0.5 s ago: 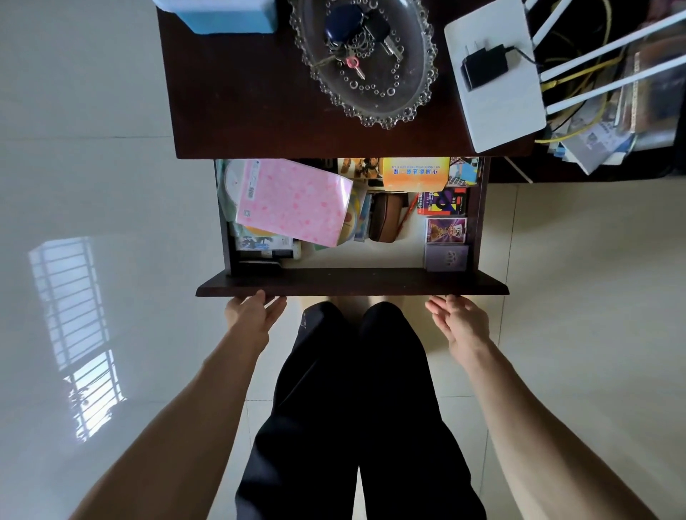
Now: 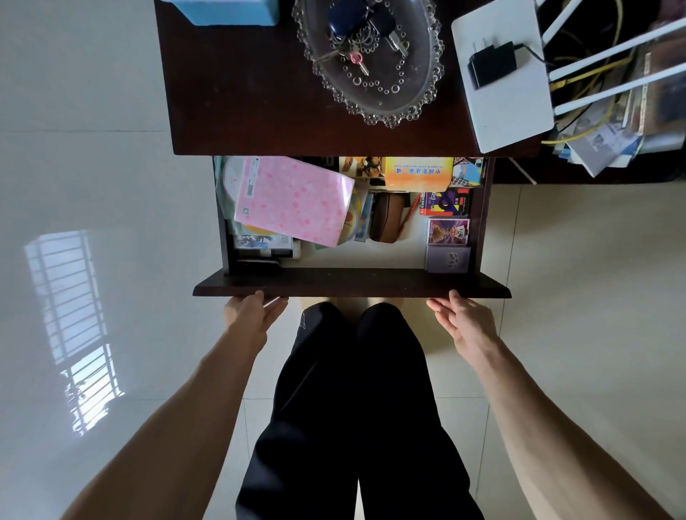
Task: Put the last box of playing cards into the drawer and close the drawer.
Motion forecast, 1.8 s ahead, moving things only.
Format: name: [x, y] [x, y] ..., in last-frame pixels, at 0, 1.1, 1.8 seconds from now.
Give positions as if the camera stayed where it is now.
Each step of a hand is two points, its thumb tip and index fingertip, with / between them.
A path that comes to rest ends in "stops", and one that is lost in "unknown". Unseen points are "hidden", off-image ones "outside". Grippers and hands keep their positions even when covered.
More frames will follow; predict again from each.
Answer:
dark wooden drawer: [353, 283] [353, 247] [356, 179]
left hand: [261, 297]/[261, 290] [258, 259]/[250, 258] [257, 186]/[258, 183]
right hand: [452, 295]/[447, 298] [455, 257]/[448, 263] [464, 187]/[457, 191]

